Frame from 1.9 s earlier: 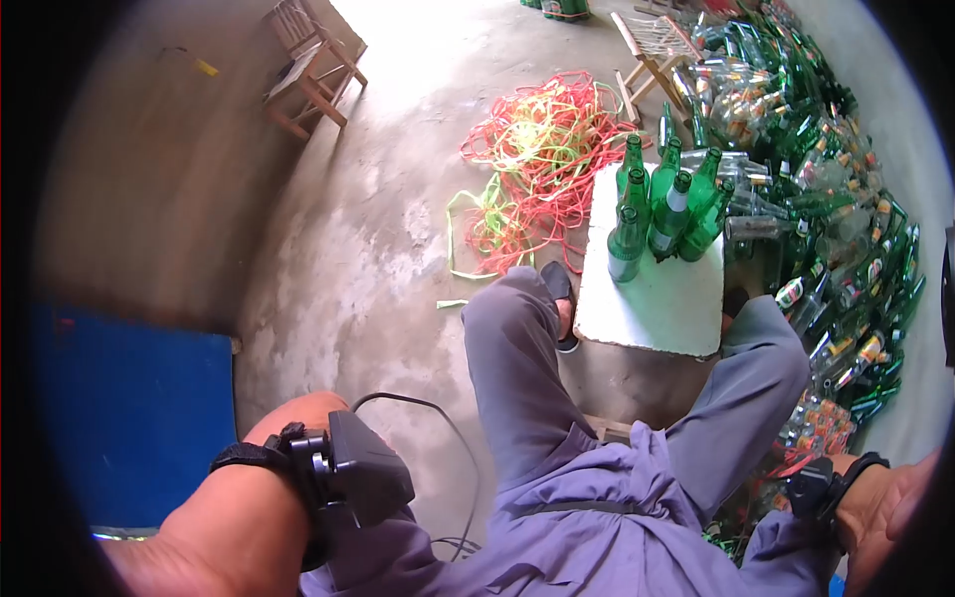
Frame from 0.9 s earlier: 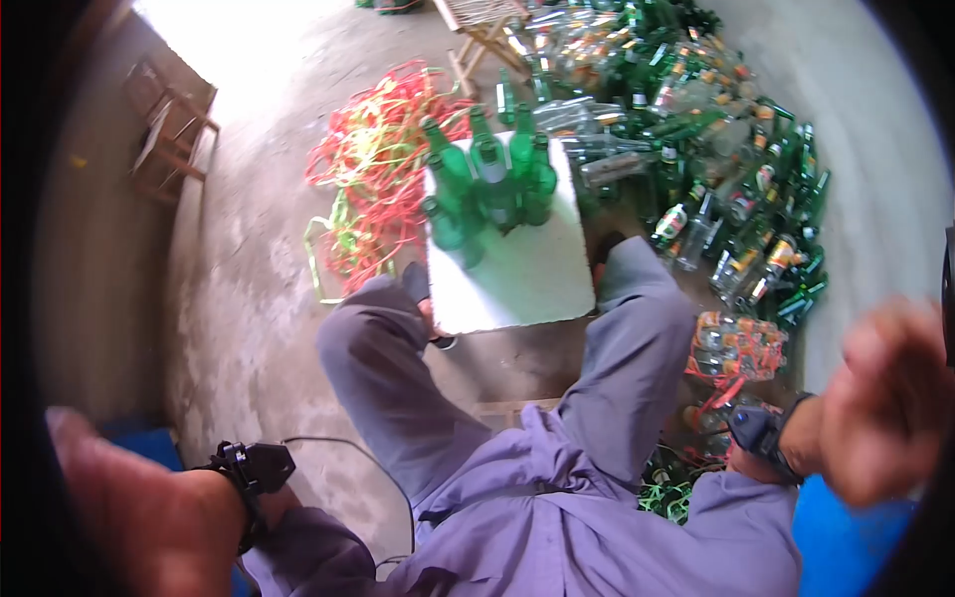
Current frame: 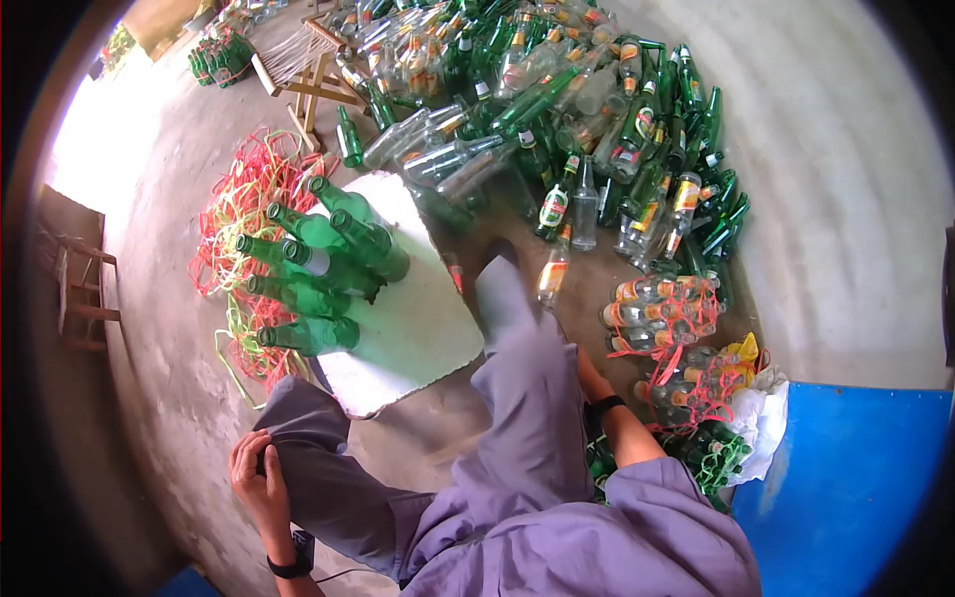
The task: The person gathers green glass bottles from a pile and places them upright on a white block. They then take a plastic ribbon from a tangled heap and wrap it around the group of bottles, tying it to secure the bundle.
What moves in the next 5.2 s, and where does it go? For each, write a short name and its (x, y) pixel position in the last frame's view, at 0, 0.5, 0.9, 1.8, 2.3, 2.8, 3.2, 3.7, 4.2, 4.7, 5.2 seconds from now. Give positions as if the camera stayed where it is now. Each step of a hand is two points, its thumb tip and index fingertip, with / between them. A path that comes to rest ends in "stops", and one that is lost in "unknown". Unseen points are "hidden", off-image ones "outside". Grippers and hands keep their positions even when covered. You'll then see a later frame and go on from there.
green glass bottle: (533, 101) (533, 101) (533, 101) (533, 101) (530, 105) (541, 93) (511, 104) (369, 243) (329, 309) (345, 314) (353, 311)
left hand: (268, 452)/(266, 442) (269, 445)/(267, 438) (266, 425)/(264, 419) (273, 404)/(271, 399) (276, 393)/(274, 388) (276, 394)/(273, 389) (275, 422)/(268, 414) (271, 450)/(261, 441) (268, 455)/(256, 446) (280, 444)/(266, 431) (293, 379)/(274, 328)
right hand: (550, 357)/(552, 360) (543, 295)/(545, 300) (554, 204)/(562, 213) (515, 137)/(528, 140) (521, 93)/(531, 104) (530, 84)/(543, 91) (509, 105)/(515, 91) (381, 293)/(365, 232) (347, 344)/(333, 297) (356, 340)/(344, 298) (360, 342)/(348, 292)

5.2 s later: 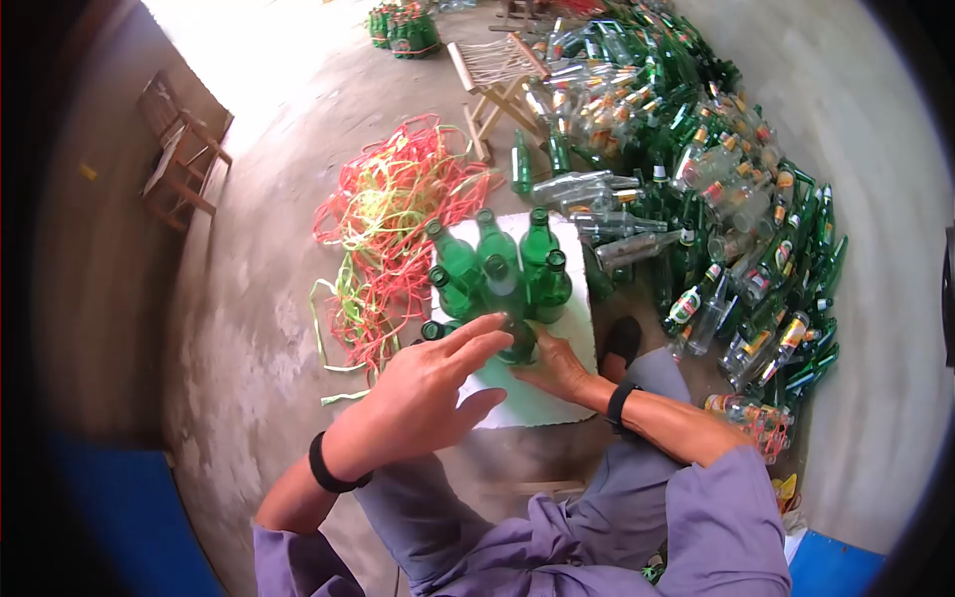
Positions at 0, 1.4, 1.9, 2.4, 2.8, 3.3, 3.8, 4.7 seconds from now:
green glass bottle: (516, 340) (499, 331) (507, 334) stops
green glass bottle: (760, 315) (760, 315) (760, 315) (760, 315) (771, 302) (767, 312) (756, 316) (753, 339)
left hand: (490, 395)/(498, 343) (520, 348)/(528, 324) (517, 351)/(525, 324) (519, 333)/(530, 316) (520, 326)/(535, 310) (523, 325)/(537, 308) (526, 321)/(540, 300) (525, 350)/(534, 316)
right hand: (511, 370)/(518, 320) (522, 361)/(531, 322) (632, 314)/(627, 317) (754, 316)/(762, 329) (745, 310)/(753, 327) (743, 309)/(754, 326) (738, 316)/(738, 333) (747, 351)/(743, 353)

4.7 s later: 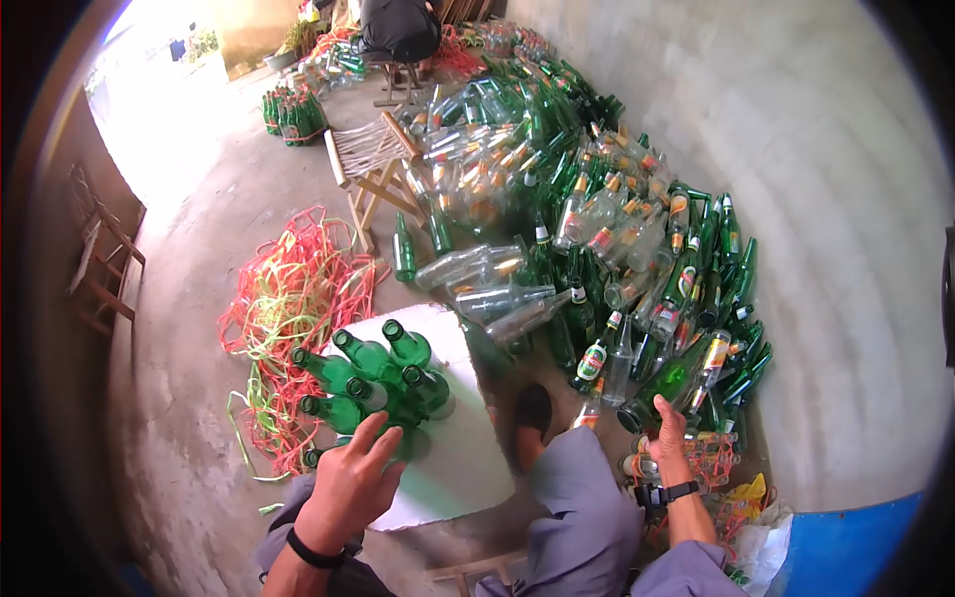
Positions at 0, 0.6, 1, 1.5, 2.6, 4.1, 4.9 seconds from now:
green glass bottle: (664, 385) (691, 522) outside (428, 594) (410, 475) (440, 434) (436, 433)
left hand: (398, 471)/(397, 439) (378, 498)/(364, 462) outside/(437, 548) outside/(427, 543) (308, 512)/(318, 506) (336, 431)/(352, 416) (324, 424)/(347, 411)
right hand: (658, 401)/(655, 401) (660, 538)/(652, 488) outside/(457, 571) (471, 585)/(463, 554) (429, 451)/(450, 436) (467, 399)/(443, 388) (466, 399)/(445, 386)

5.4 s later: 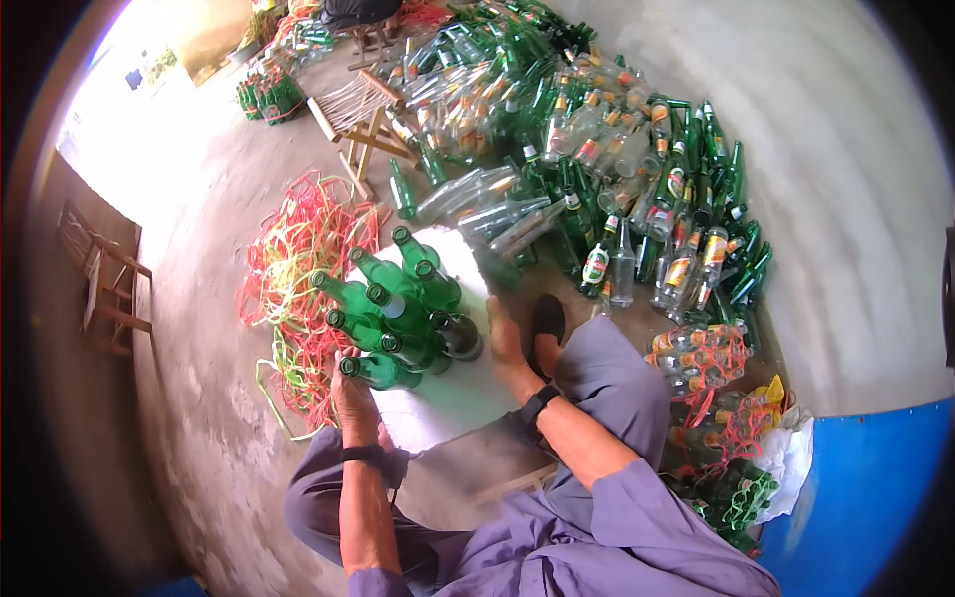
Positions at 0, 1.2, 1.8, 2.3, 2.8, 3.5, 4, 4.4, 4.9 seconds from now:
red plastic ribbon: hidden hidden hidden (300, 409) (300, 409) (303, 397) (280, 393) (197, 412) (149, 443)
left hand: (338, 359)/(349, 348) (304, 478)/(305, 472) (291, 480)/(302, 474) (352, 482)/(358, 482) (348, 438)/(342, 435) (346, 404)/(345, 398) (292, 414)/(295, 410) (167, 415)/(170, 405) (80, 445)/(78, 432)
right hand: (495, 301)/(479, 305) (579, 343)/(566, 337) (558, 359)/(549, 350) (528, 372)/(529, 362) (498, 378)/(513, 363) (485, 378)/(493, 368) (484, 393)/(489, 376) (487, 405)/(490, 391) (491, 408)/(495, 398)

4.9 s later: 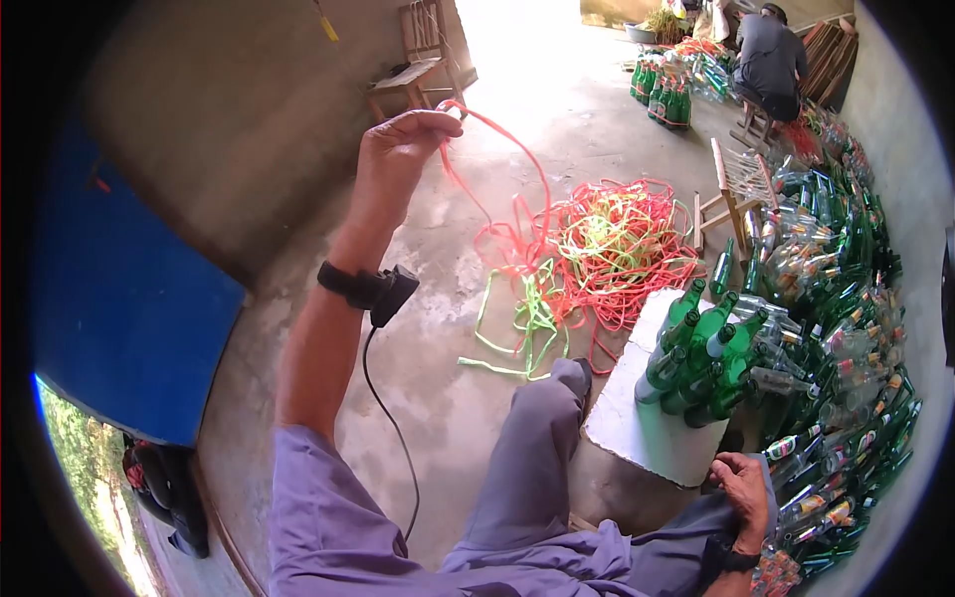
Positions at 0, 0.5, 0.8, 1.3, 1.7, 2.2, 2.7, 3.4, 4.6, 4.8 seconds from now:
red plastic ribbon: (515, 224) (489, 284) (495, 348) (500, 389) (548, 372) (542, 372) (493, 371) (495, 385) (536, 385) (544, 383)
left hand: (440, 132)/(459, 125) (466, 183)/(485, 162) (504, 263)/(530, 249) (543, 352)/(575, 344) (532, 386)/(552, 358) (527, 398)/(534, 390) (456, 340)/(465, 347) (449, 367)/(461, 357) (500, 382)/(497, 367) (535, 387)/(538, 361)
right hand: (717, 464)/(716, 461) (716, 465)/(714, 462) (719, 460)/(718, 455) (627, 419)/(653, 363) (582, 368)/(572, 369) (595, 366)/(584, 364) (609, 368)/(601, 366) (632, 364)/(623, 364) (633, 354)/(613, 352) (634, 352)/(607, 352)

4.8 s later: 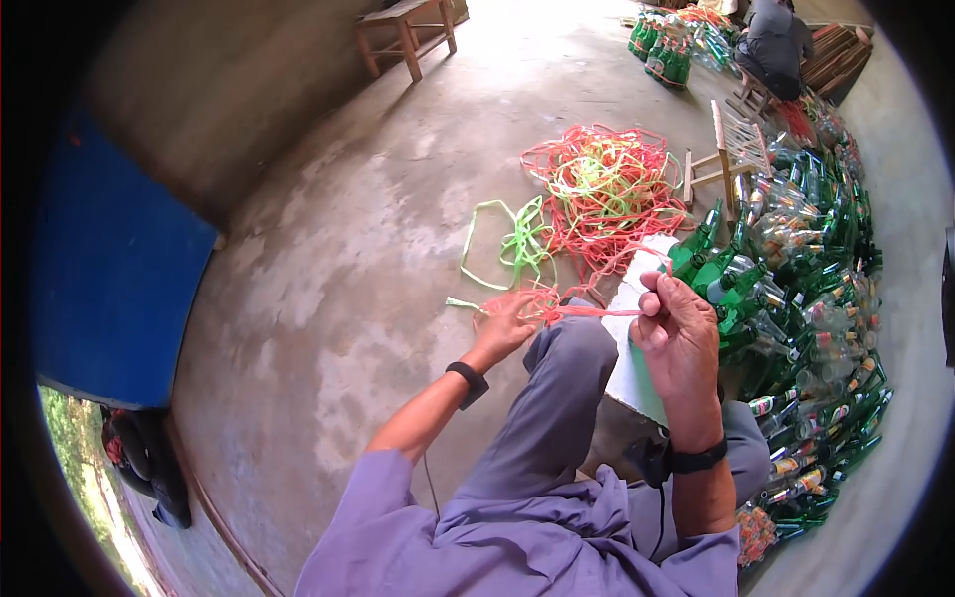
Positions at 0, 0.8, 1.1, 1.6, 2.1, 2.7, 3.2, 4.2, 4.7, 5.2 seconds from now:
red plastic ribbon: (567, 310) (605, 281) (613, 285) (637, 234) (659, 237) (595, 356) (578, 436) (711, 362) (763, 259) (734, 249)
left hand: (535, 321)/(539, 294) (562, 330)/(569, 303) (597, 315)/(599, 289) (496, 244)/(505, 247) (441, 200)/(451, 217) (498, 202)/(511, 226) (567, 311)/(561, 316) (671, 294)/(661, 308) (695, 216)/(696, 225) (672, 225)/(671, 233)
right hand: (674, 279)/(647, 276) (730, 249)/(707, 236) (713, 254)/(691, 238) (823, 249)/(815, 236) (881, 290)/(872, 268) (754, 406)/(729, 416) (688, 453)/(676, 460) (729, 449)/(720, 450) (800, 335)/(786, 340) (780, 284)/(770, 290)

